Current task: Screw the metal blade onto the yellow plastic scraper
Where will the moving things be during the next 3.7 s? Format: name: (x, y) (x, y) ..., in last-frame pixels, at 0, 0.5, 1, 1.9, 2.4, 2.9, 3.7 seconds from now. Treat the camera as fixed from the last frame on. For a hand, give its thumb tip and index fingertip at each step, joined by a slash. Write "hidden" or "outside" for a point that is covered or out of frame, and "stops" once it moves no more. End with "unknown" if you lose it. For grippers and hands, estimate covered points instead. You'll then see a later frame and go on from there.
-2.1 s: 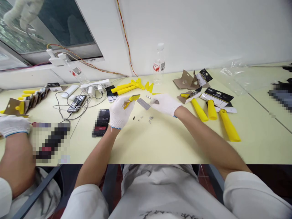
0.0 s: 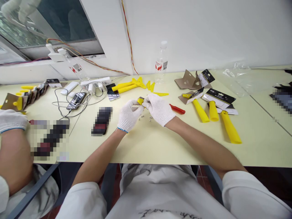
yellow plastic scraper with metal blade: (136, 111) (136, 113) (136, 115) (129, 110) (128, 109) (127, 108) (127, 103)
red-handled screwdriver: (170, 106) (170, 106) (170, 106) (160, 111) (159, 112) (161, 111) (161, 110)
left hand: (144, 106)/(141, 104) (146, 107)/(143, 105) (143, 105)/(140, 104) (133, 98)/(130, 98) unknown

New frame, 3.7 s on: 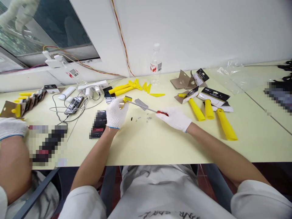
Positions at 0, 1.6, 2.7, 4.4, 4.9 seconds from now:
yellow plastic scraper with metal blade: (124, 106) (131, 101) (130, 101) hidden (131, 102)
red-handled screwdriver: (154, 111) hidden (159, 112) (160, 111) (159, 113)
left hand: (129, 103)/(126, 101) (133, 98)/(131, 98) (133, 101)/(132, 100) unknown

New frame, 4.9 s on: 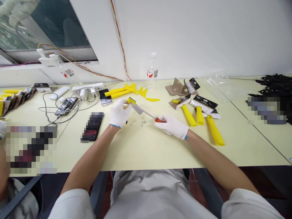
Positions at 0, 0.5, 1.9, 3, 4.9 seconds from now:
right hand: (153, 124)/(159, 124) (156, 117)/(161, 128) stops

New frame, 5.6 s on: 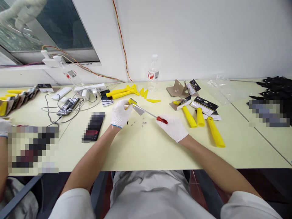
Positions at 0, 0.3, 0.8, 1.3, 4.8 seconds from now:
right hand: (162, 113)/(157, 123) (163, 113)/(155, 122) (157, 120)/(160, 123) (155, 122)/(157, 124) (158, 118)/(159, 123)

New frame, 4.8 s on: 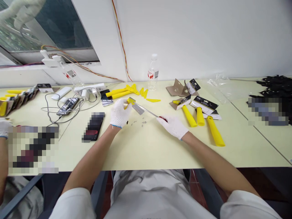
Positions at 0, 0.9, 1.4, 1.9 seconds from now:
red-handled screwdriver: (156, 116) (168, 110) stops
right hand: (158, 118)/(159, 123) (154, 119)/(155, 117) (136, 121)/(136, 120) (135, 122)/(136, 122)

